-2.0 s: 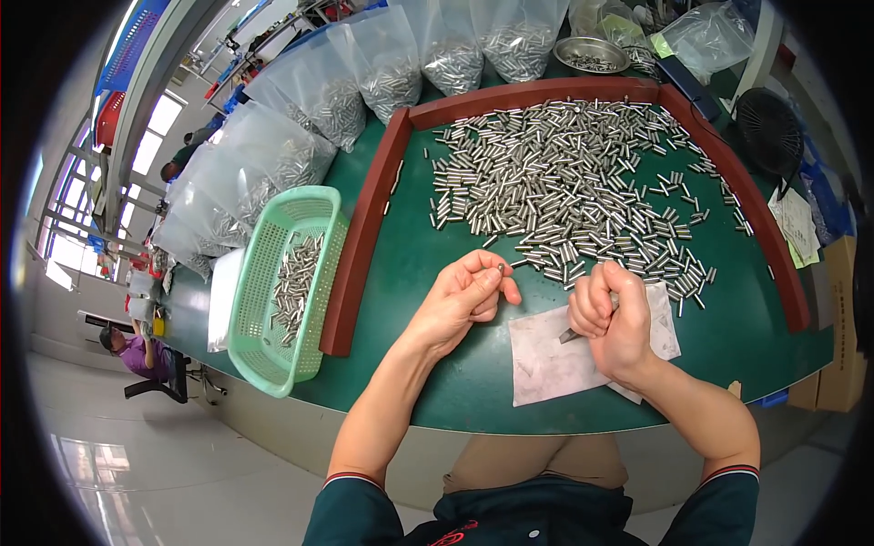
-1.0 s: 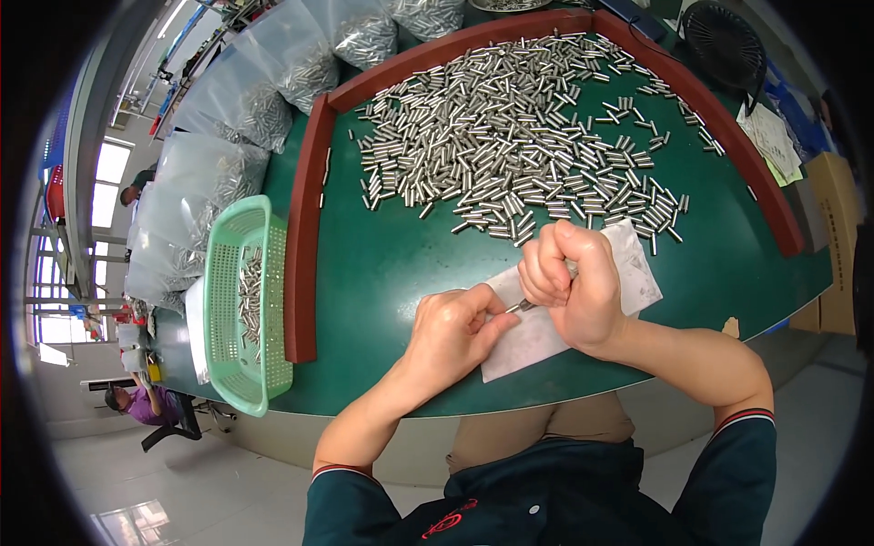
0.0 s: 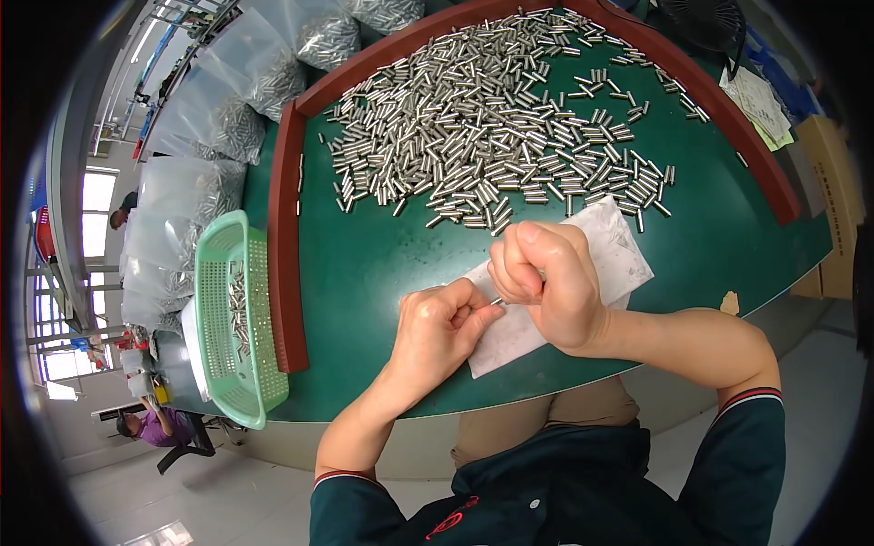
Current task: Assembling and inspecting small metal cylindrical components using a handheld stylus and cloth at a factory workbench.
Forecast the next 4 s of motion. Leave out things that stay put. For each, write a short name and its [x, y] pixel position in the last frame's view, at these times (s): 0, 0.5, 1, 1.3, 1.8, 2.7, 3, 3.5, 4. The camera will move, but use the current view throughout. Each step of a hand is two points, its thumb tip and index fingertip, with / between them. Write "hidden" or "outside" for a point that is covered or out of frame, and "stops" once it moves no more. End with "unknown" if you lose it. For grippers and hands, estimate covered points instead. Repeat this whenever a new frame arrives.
small steel cylinder: [496, 303] [497, 296] [441, 263] hidden hidden hidden hidden hidden hidden
small steel cylinder: hidden hidden hidden hidden [441, 239] [493, 298] stops
left hand: [491, 312]/[474, 314] [487, 303]/[474, 304] [427, 251]/[450, 251] [408, 231]/[416, 253] [436, 239]/[433, 246] [490, 305]/[477, 303] [490, 308]/[472, 306] [489, 307]/[470, 307] [484, 300]/[466, 302]
right hand: [519, 225]/[537, 284] [515, 220]/[536, 275] [520, 208]/[543, 261] [520, 207]/[544, 260] [517, 203]/[539, 258] [527, 213]/[546, 270] [534, 212]/[544, 275] [527, 221]/[539, 281] [519, 229]/[540, 282]

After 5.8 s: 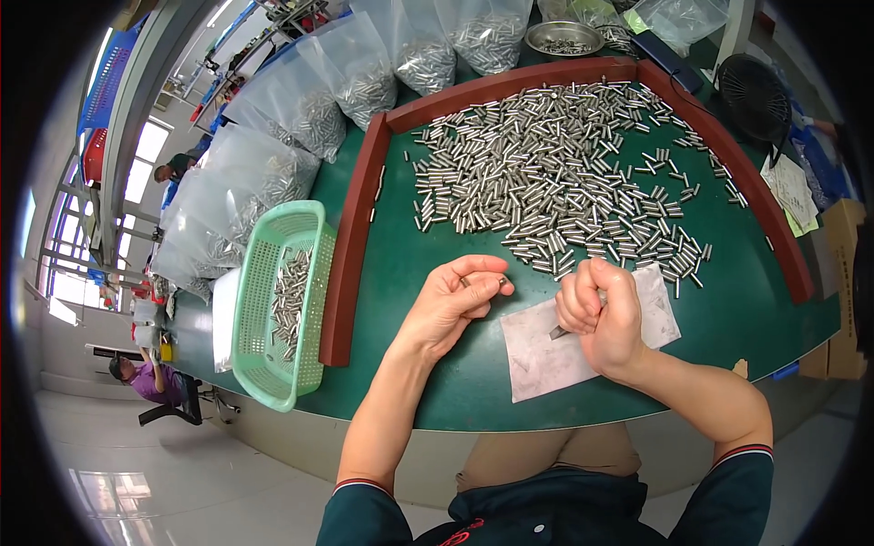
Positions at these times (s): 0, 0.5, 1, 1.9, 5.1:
left hand: [490, 279]/[499, 269] [486, 273]/[502, 271] [480, 265]/[498, 267] [521, 268]/[516, 259] [462, 243]/[479, 263]

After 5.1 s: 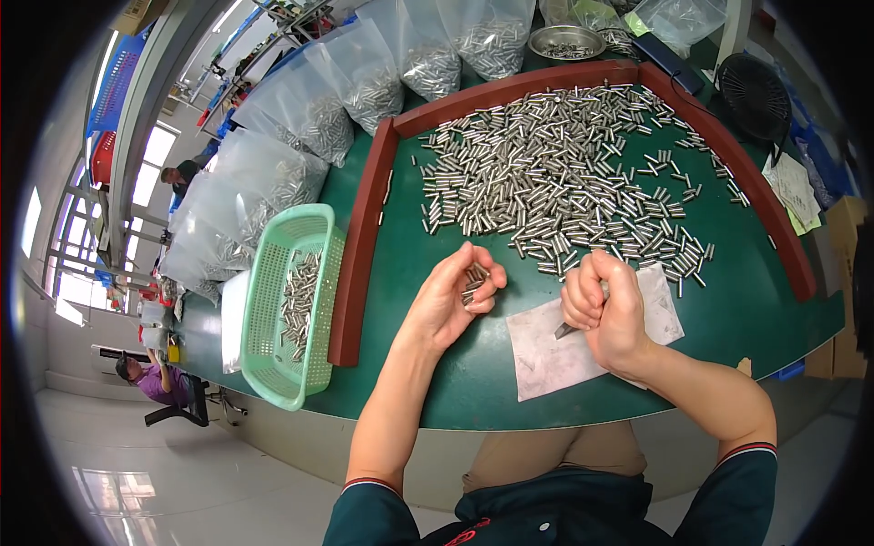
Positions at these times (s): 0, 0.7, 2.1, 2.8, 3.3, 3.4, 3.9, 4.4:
small steel cylinder: hidden [523, 264] [484, 273] hidden hidden hidden hidden hidden
left hand: [467, 245]/[484, 264] [514, 270]/[507, 263] [475, 251]/[491, 260] [505, 254]/[501, 251] [500, 264]/[495, 268] [501, 264]/[496, 268] [523, 273]/[517, 260] [505, 265]/[493, 247]

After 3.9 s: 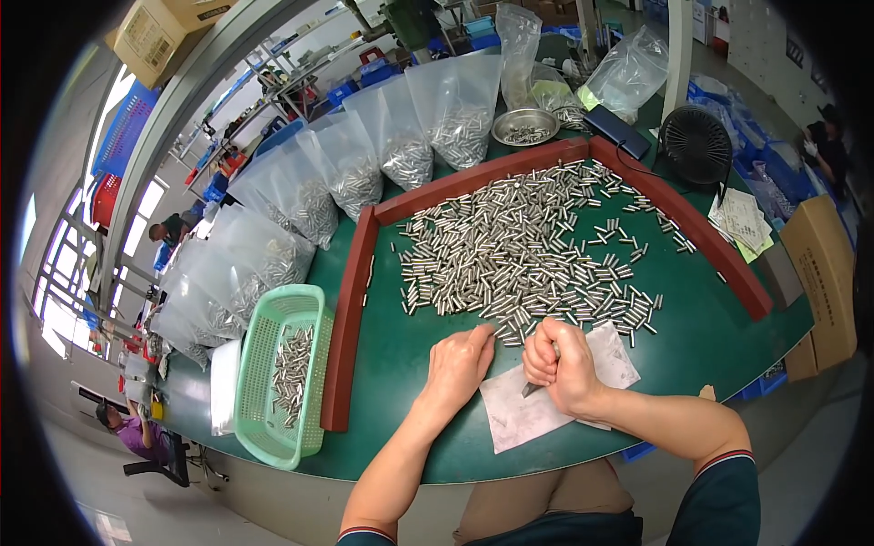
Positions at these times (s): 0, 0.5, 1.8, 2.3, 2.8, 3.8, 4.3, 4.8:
handful of steel cylinders: hidden hidden [437, 345] [438, 348] [443, 356] [455, 357] stops
left hand: [492, 343]/[486, 332] [476, 337]/[464, 323] [454, 338]/[456, 334] [459, 338]/[468, 335] [446, 328]/[456, 335] [461, 337]/[462, 343] [452, 333]/[463, 339] [451, 333]/[464, 323]

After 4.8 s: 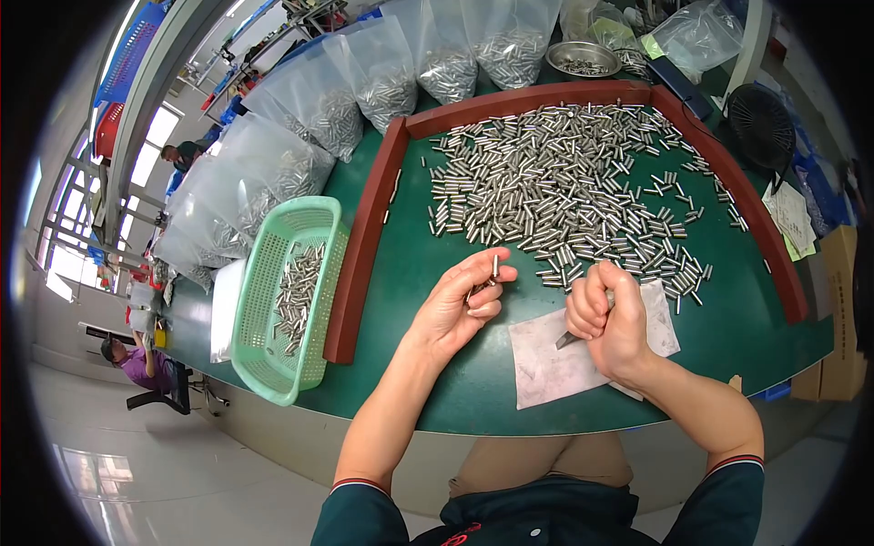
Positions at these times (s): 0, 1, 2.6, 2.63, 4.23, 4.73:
left hand: [483, 264]/[499, 255] [437, 260]/[433, 253] [511, 289]/[515, 278] [509, 288]/[512, 275] [507, 275]/[512, 268] [523, 265]/[535, 259]

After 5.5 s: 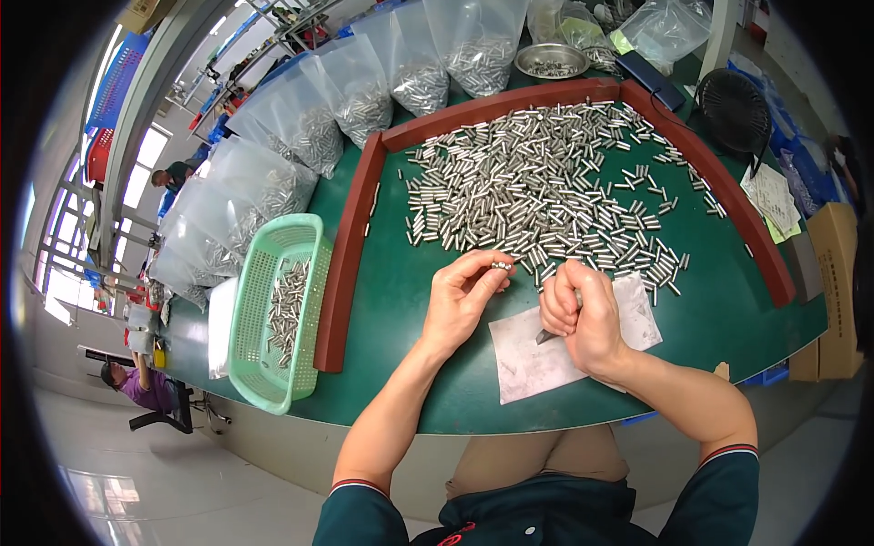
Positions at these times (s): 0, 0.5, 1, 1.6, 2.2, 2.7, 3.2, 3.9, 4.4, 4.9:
small steel cylinder: [501, 266] [521, 337] [521, 340] [522, 339] [521, 339] [522, 339] [521, 340] [526, 337] stops
left hand: [499, 274]/[506, 266] [514, 341]/[515, 334] [516, 344]/[514, 335] [518, 346]/[515, 338] [520, 345]/[515, 336] [520, 344]/[516, 336] [517, 343]/[515, 335] [521, 343]/[519, 337] [502, 345]/[506, 334] [484, 317]/[489, 326]

